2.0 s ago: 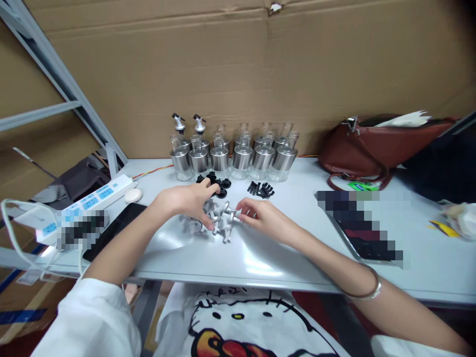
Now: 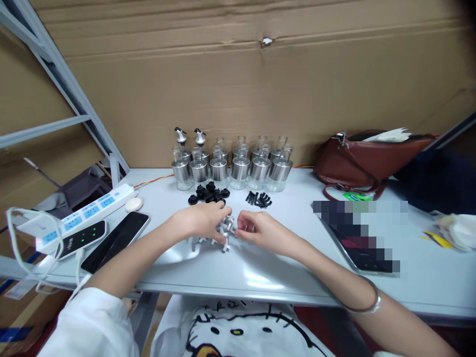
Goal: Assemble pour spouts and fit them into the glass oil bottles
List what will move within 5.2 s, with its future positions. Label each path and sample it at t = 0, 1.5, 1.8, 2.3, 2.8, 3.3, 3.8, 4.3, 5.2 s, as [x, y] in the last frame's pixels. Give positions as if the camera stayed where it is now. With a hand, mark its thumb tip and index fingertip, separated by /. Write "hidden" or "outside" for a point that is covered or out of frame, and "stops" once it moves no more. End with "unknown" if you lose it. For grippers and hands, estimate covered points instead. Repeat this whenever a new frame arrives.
glass oil bottle with steel sleeve: [201, 159] [201, 156] [209, 166] [259, 229] [282, 238] [254, 241] [257, 300] [261, 277] [269, 272]
silver pour spout body: [200, 139] [199, 132] [208, 135] [265, 152] [296, 152] [245, 186] [254, 213] [237, 189] [285, 186]
black spout lever: [198, 130] hidden hidden [268, 128] [293, 135] [245, 174] [250, 194] [237, 180] [281, 173]
small black spout cap: hidden hidden hidden [276, 124] [311, 129] hidden hidden hidden hidden
black ribbed spout stopper: [201, 146] hidden hidden [267, 173] hidden hidden hidden hidden hidden
left hand: [224, 245]/[224, 223] [272, 323]/[300, 288] [270, 323]/[299, 289] [283, 340]/[300, 287] [302, 327]/[294, 250] [286, 269]/[265, 237] [241, 353]/[280, 332] [246, 333]/[280, 295] [257, 336]/[291, 288]
right hand: [237, 233]/[242, 233] [196, 137]/[198, 126] unknown

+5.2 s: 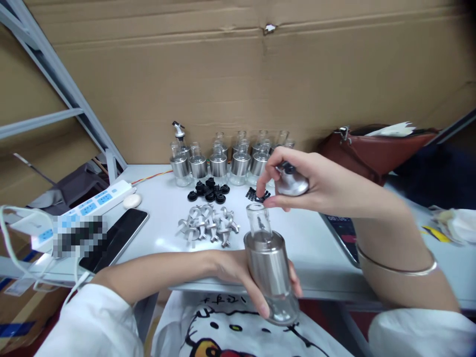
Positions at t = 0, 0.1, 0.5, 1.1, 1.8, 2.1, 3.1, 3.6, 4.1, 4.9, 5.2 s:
glass oil bottle with steel sleeve: [270, 269] [271, 273] [270, 267] [237, 192] [198, 156] [199, 157] stops
silver pour spout body: [291, 182] [289, 185] [280, 189] [286, 126] [204, 121] [197, 142] [247, 210] [252, 223] [254, 226] [253, 224] [248, 232]
black spout lever: [287, 169] [283, 172] [274, 178] [294, 98] [200, 112] [192, 135] [248, 199] [248, 213] [248, 218] stops
left hand: [260, 334]/[292, 284] [257, 336]/[294, 288] [267, 324]/[293, 282] [266, 303]/[302, 251] [276, 246]/[300, 261] [275, 247]/[299, 263] [279, 267]/[299, 265] [276, 258]/[295, 260] [275, 256]/[276, 279] [270, 242]/[281, 259] [270, 241]/[264, 258]
right hand: [268, 206]/[277, 186] [273, 211]/[281, 189] [258, 219]/[263, 202] [243, 154]/[277, 123] [199, 129]/[191, 112] [196, 148]/[190, 139] [230, 220]/[237, 200] [242, 237]/[244, 217] [248, 230]/[248, 222] [242, 227]/[244, 228] [239, 231]/[227, 214]

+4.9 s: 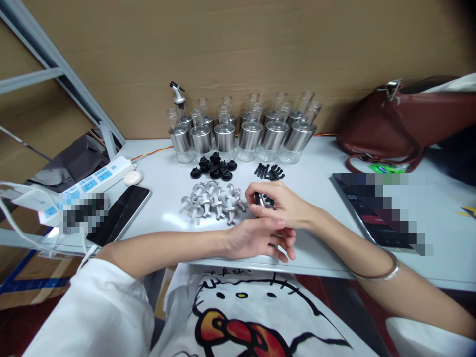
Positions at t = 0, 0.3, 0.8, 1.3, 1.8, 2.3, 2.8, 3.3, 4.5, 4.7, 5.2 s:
silver pour spout body: [263, 202] [257, 210] [261, 215] [260, 215] [260, 216] [266, 216] [267, 216] [264, 214] [264, 212] stops
black spout lever: [259, 198] [257, 200] [262, 202] [261, 202] [260, 203] [274, 162] [273, 172] hidden hidden hidden hidden
left hand: [283, 222]/[292, 239] [284, 221]/[274, 238] [292, 240]/[263, 243] [282, 241]/[260, 242] [289, 241]/[261, 248] [297, 239]/[273, 245] [296, 239]/[277, 247] [292, 235]/[260, 251] [293, 235]/[259, 243] [289, 226]/[266, 246] [287, 224]/[283, 253]
right hand: [250, 205]/[252, 206] [248, 210]/[233, 192] [254, 213]/[247, 211] [255, 212]/[256, 207] [256, 203]/[257, 212] [274, 157]/[271, 167] [272, 172]/[274, 173] [260, 179]/[258, 185] [258, 189]/[276, 200] [259, 188]/[275, 201] [260, 188]/[264, 204]

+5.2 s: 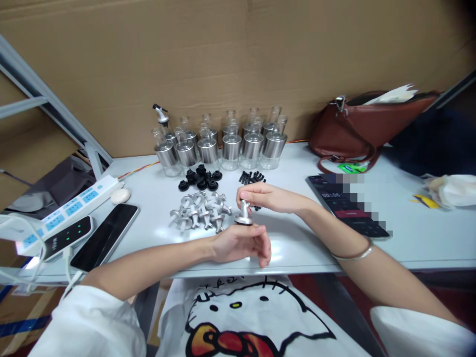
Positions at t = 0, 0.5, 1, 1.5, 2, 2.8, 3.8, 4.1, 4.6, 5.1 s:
small black spout cap: [242, 199] [242, 197] [241, 196] [241, 191] [258, 194] [253, 198] hidden hidden hidden hidden
left hand: [265, 226]/[265, 255] [271, 237]/[272, 260] [270, 237]/[273, 262] [271, 236]/[272, 262] [271, 236]/[271, 262] [272, 239]/[273, 263] [272, 238]/[273, 263] [272, 240]/[272, 263] [271, 237]/[271, 256] [260, 243]/[260, 259]
right hand: [238, 196]/[246, 211] [238, 199]/[266, 203] [241, 197]/[244, 199] [242, 192]/[242, 189] [265, 194]/[257, 198] [269, 205]/[250, 200] [259, 211]/[245, 204] [258, 209]/[249, 210] [242, 193]/[245, 197] [232, 215]/[252, 218]

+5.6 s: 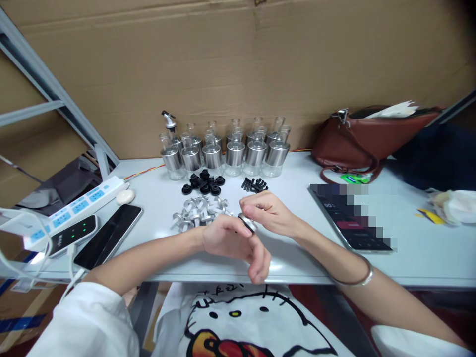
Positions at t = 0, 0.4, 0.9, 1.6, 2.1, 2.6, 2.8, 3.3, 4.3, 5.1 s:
silver pour spout body: [248, 220] [249, 214] [245, 214] [247, 207] [249, 203] [243, 194] [243, 189] [257, 189] [246, 188] [238, 207]
black ribbed spout stopper: [246, 226] [246, 217] [240, 218] [241, 207] [242, 204] [234, 192] [232, 188] [246, 189] [195, 186] [198, 187]
left hand: [252, 237]/[252, 275] [256, 239]/[240, 256] [241, 225]/[226, 232] [233, 208]/[225, 212] [229, 197]/[230, 196] [223, 188]/[232, 185] [223, 190]/[232, 184] [244, 189]/[238, 199] [187, 187]/[188, 191] [190, 193]/[191, 195]
right hand: [243, 209]/[260, 222] [243, 203]/[262, 217] [238, 203]/[258, 219] [236, 191]/[264, 205] [239, 184]/[264, 208] [239, 188]/[254, 207] [244, 187]/[250, 204] [257, 190]/[252, 192] [246, 186]/[246, 197] [241, 208]/[239, 213]

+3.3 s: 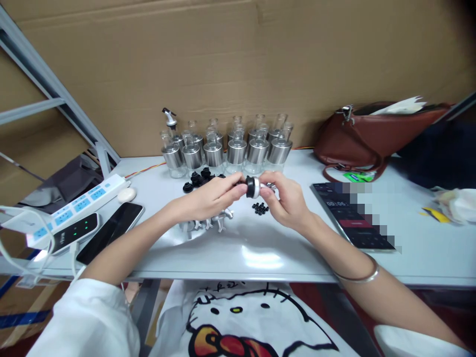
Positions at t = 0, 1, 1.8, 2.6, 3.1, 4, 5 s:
silver pour spout body: [260, 187] [249, 186] [240, 205] [234, 226] stops
black ribbed spout stopper: [249, 186] [197, 184] [200, 185] [200, 186] hidden hidden hidden
glass oil bottle with fitted spout: [176, 140] [176, 140] [176, 140] [176, 140] [176, 140] [176, 140] [169, 105]
left hand: [247, 187]/[240, 197] [189, 185]/[189, 189] [192, 191]/[193, 193] [191, 190]/[192, 191] [195, 195]/[196, 200] [290, 293]/[282, 239] [284, 293]/[281, 237]
right hand: [261, 187]/[255, 190] [249, 184]/[249, 195] [243, 206]/[241, 211] [237, 233]/[241, 237] [239, 232]/[239, 235] [221, 163]/[222, 161] [166, 49]/[163, 53]

